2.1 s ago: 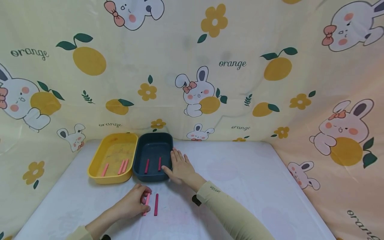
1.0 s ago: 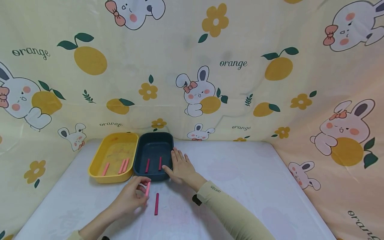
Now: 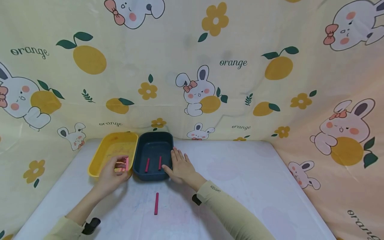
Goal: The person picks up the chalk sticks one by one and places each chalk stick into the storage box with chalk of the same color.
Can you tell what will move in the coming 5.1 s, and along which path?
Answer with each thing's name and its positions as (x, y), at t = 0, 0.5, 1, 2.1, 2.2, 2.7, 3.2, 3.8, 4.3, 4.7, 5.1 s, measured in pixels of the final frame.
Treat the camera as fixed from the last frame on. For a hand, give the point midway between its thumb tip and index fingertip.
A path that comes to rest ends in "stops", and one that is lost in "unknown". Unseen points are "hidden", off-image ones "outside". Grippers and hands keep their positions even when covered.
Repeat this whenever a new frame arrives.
pink chalk stick: (127, 165) (117, 159) (114, 159) (117, 165) stops
left hand: (132, 164) (121, 158) (120, 157) (123, 164) (123, 164) (123, 163) (126, 159) (131, 158) (138, 161) (148, 171) (155, 180)

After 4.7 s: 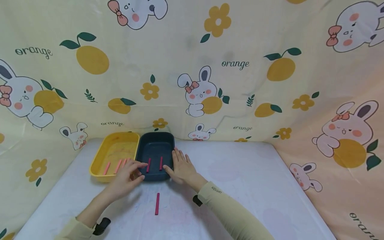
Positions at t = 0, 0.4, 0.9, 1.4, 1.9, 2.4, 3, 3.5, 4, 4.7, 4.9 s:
dark red chalk stick: (157, 203) (157, 203) (157, 203) (157, 203) (158, 204) (157, 204) (159, 204) (159, 203) (159, 196) (155, 177) (154, 172)
left hand: (150, 171) (156, 180) (162, 191) (165, 199) (165, 201) (165, 201) (165, 201) (166, 198) (166, 190) (160, 172) (159, 167)

